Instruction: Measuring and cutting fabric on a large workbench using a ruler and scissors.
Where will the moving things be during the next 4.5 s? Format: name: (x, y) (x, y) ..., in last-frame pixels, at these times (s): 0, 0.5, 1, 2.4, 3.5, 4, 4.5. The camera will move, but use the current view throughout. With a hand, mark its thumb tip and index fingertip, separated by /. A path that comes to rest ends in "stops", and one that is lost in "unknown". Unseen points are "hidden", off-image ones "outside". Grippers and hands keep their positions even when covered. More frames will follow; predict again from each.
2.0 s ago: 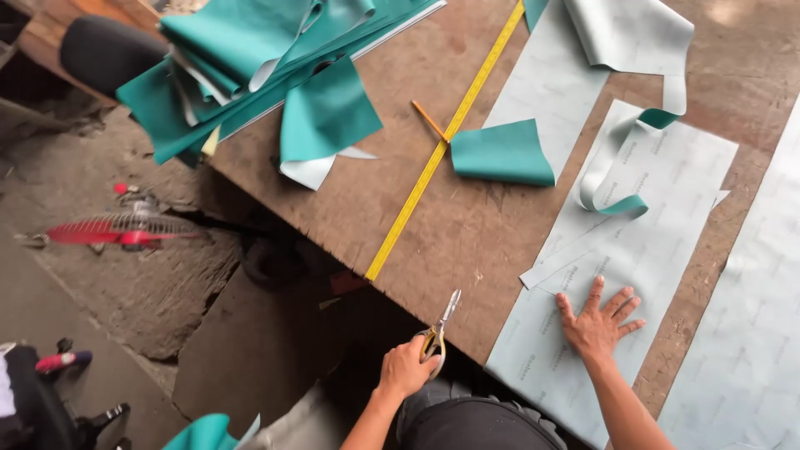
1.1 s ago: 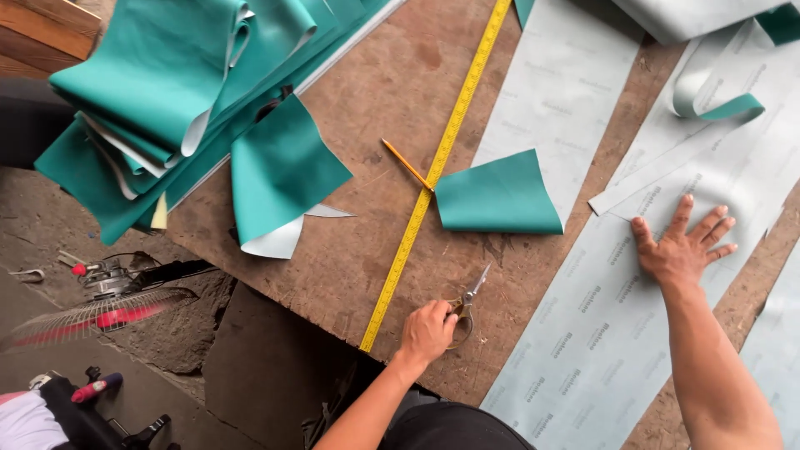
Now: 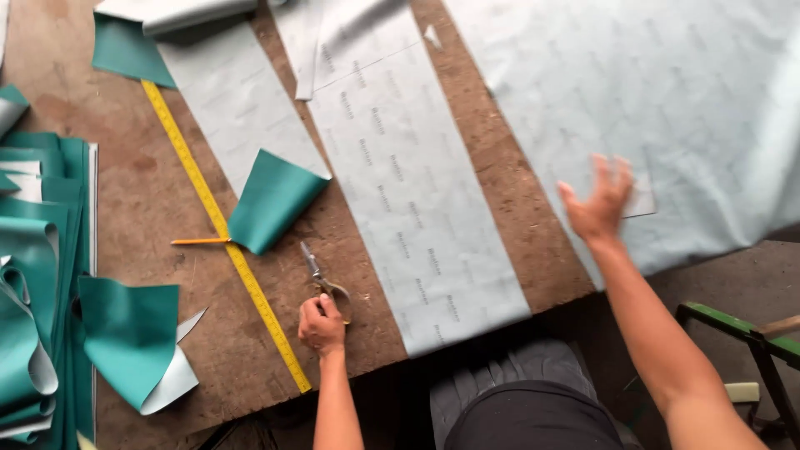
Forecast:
brass-handled scissors: (321, 281) (319, 277) (353, 275) hidden (304, 275) stops
large pale fabric sheet: (650, 106) (668, 117) (672, 101) (635, 45) (688, 7) outside (644, 40)
left hand: (322, 297)/(321, 304) (342, 281)/(324, 289) (372, 284)/(355, 286) (377, 232)/(357, 232) (556, 119)/(520, 106) (517, 44)/(481, 24) outside
right hand: (561, 189)/(595, 156) (608, 232)/(640, 208) (558, 283)/(587, 251) (789, 218)/outside unknown

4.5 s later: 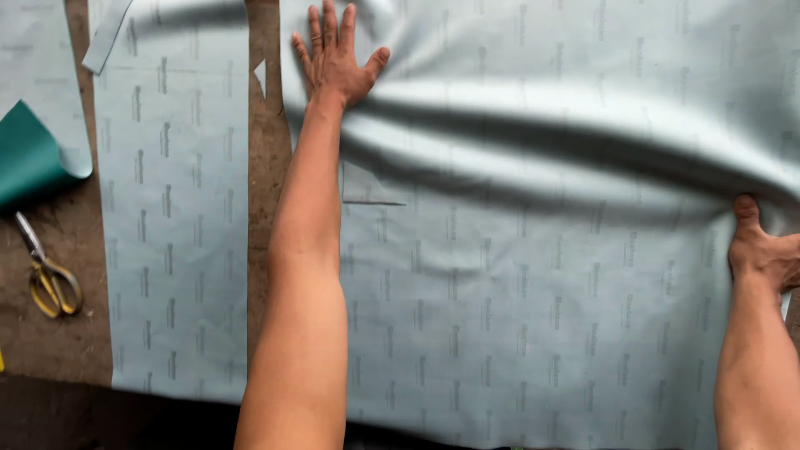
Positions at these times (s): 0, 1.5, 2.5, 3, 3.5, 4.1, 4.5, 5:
long yellow ruler: outside outside outside outside outside (216, 428) outside outside
orange pencil: outside outside hidden hidden hidden hidden hidden (141, 443)
large pale fabric sheet: (538, 188) (386, 150) (321, 137) (421, 147) (426, 148) (516, 237) (532, 279) (517, 304)
triangular pale fabric scrap: (365, 189) (363, 324) (170, 290) stops
left hand: (385, 50)/(351, 8) (29, 274)/(19, 261) (0, 204)/outside (31, 290)/(27, 292) (28, 349)/(43, 350) (198, 409)/(212, 386) (202, 431)/(208, 425) (137, 386)/(130, 382)
right hand: (741, 199)/outside (353, 335)/(365, 315) (209, 324)/(239, 287) (345, 342)/(385, 329) (342, 335)/(383, 319) (419, 409)/(424, 414) (451, 423)/(439, 396) (419, 407)/(421, 398)

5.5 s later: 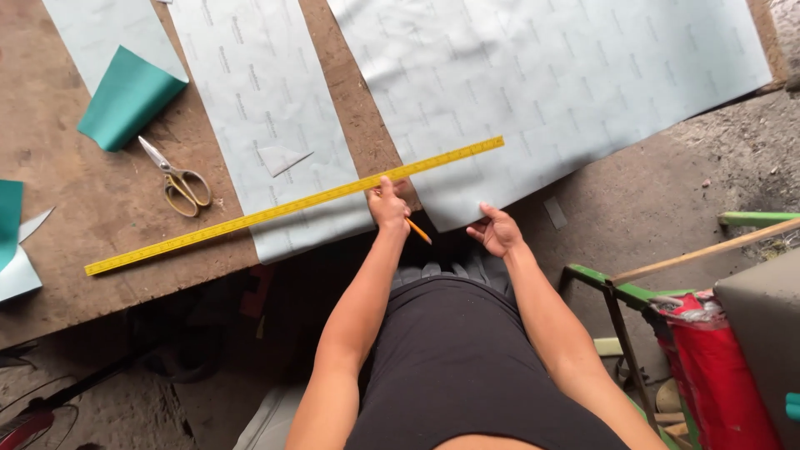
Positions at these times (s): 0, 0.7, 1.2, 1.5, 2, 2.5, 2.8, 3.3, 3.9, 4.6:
long yellow ruler: (298, 205) (338, 205) (341, 212) (342, 215) (342, 214) (353, 207) (370, 201) (340, 212) (281, 212) (292, 160)
orange pencil: (415, 229) (287, 261) (285, 263) (287, 268) (308, 233) (386, 187) (465, 174) (369, 164) (301, 133) (152, 182)
large pale fabric sheet: (550, 75) (542, 92) (539, 96) (537, 92) (537, 92) (552, 94) (547, 89) (567, 67) (524, 22) (498, 75)
left hand: (386, 178)/(388, 188) (331, 212)/(322, 206) (336, 218)/(327, 216) (337, 221)/(328, 220) (325, 214)/(311, 208) (379, 186)/(388, 185) (471, 178)/(472, 164) (399, 185)/(389, 178) (337, 152)/(324, 151) (198, 174)/(183, 178)
right hand: (481, 205)/(474, 209) (463, 219)/(454, 228) (462, 219)/(453, 227) (463, 218)/(453, 227) (468, 215)/(456, 222) (519, 194)/(513, 199) (542, 187)/(540, 190) (543, 188)/(542, 189) (554, 175)/(547, 177) (558, 184)/(562, 190)

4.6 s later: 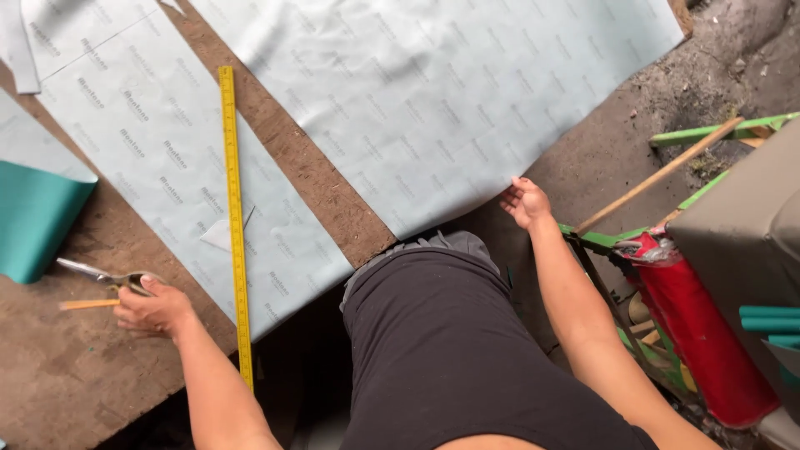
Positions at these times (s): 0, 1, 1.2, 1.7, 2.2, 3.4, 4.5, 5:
brass-handled scissors: (112, 279) (121, 286) (208, 299) (506, 245) (526, 208) (525, 197) (527, 194) (524, 188)
orange pencil: (90, 304) (170, 265) stops
large pale fabric sheet: (431, 81) (465, 86) (476, 79) (508, 88) (519, 88) (522, 91) (521, 88) (519, 83)
left hand: (141, 276)/(125, 285) (155, 297)/(151, 296) (259, 290)/(248, 300) (530, 261)/(511, 253) (561, 221)/(534, 218) (553, 216)/(536, 210) (554, 213)/(546, 211) (551, 206)/(545, 206)
right hand: (513, 175)/(517, 180) (510, 179)/(517, 179) (508, 176)/(510, 178) (498, 177)/(497, 179) (499, 178)/(504, 178) stops

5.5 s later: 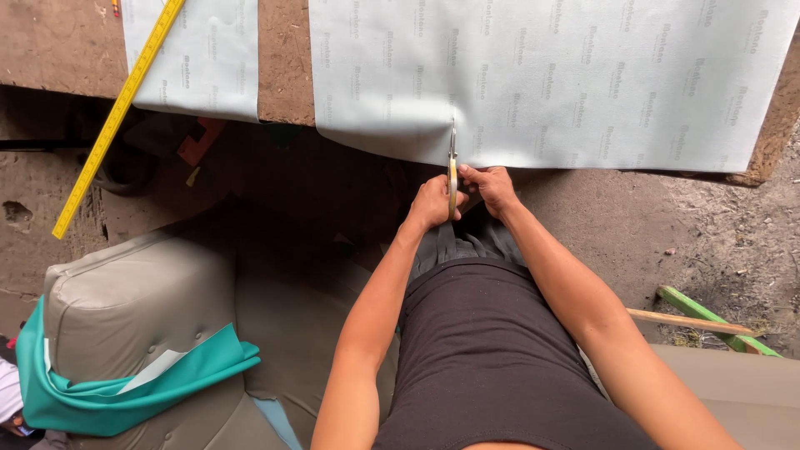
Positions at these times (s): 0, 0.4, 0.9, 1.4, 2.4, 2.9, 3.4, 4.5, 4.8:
brass-handled scissors: (452, 165) (452, 154) (455, 144) (454, 135) (455, 107) (458, 98) (460, 79) (458, 73) (461, 58)
large pale fabric sheet: (544, 80) (539, 76) (547, 68) (547, 63) (553, 35) (555, 23) (557, 15) (555, 2) outside
left hand: (462, 202)/(461, 200) (462, 194)/(460, 194) (471, 180)/(467, 187) (468, 170)/(471, 185) (465, 149)/(462, 143) (466, 133)/(464, 130) (469, 119)/(472, 121) (472, 105)/(469, 100) (475, 96)/(471, 93)
right hand: (456, 167)/(462, 174) (457, 168)/(463, 175) (452, 169)/(459, 178) (456, 169)/(461, 177) (452, 168)/(459, 177) (455, 169)/(461, 179) (451, 168)/(457, 179) (454, 169)/(450, 146) (458, 167)/(451, 146)

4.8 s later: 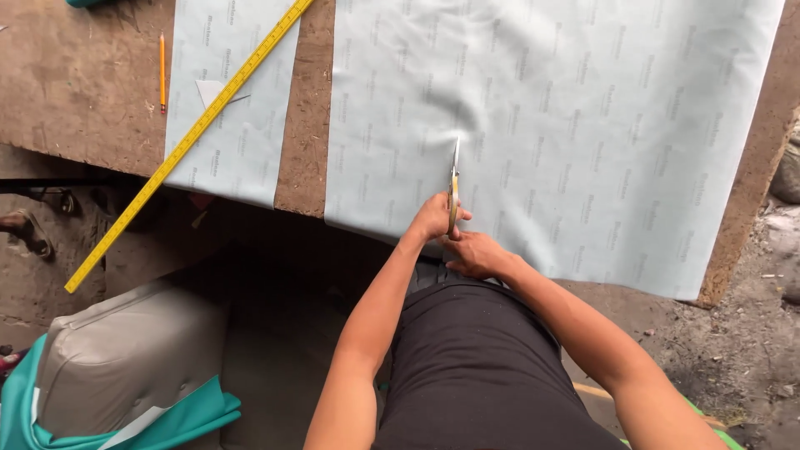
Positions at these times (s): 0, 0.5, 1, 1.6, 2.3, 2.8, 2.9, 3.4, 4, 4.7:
brass-handled scissors: (455, 181) (456, 164) (458, 151) (458, 139) (461, 118) (462, 102) (462, 103) (463, 93) (463, 81) (467, 51)
large pale fabric sheet: (544, 135) (541, 131) (541, 123) (539, 108) (541, 103) (540, 96) (540, 95) (539, 92) (539, 89) (541, 74)
left hand: (465, 215)/(462, 208) (470, 199)/(465, 195) (469, 189)/(467, 189) (468, 176)/(466, 173) (473, 154)/(468, 153) (473, 140)/(469, 138) (472, 138)/(469, 139) (469, 129)/(468, 128) (473, 113)/(471, 115) (477, 89)/(477, 95)
right hand: (448, 269)/(442, 247) (452, 263)/(435, 243) (451, 256)/(437, 247) (435, 233)/(442, 233) (428, 220)/(444, 233) (428, 218)/(443, 231) (428, 219)/(443, 231) (432, 219)/(444, 224) (425, 195)/(421, 163) (425, 194)/(422, 162)

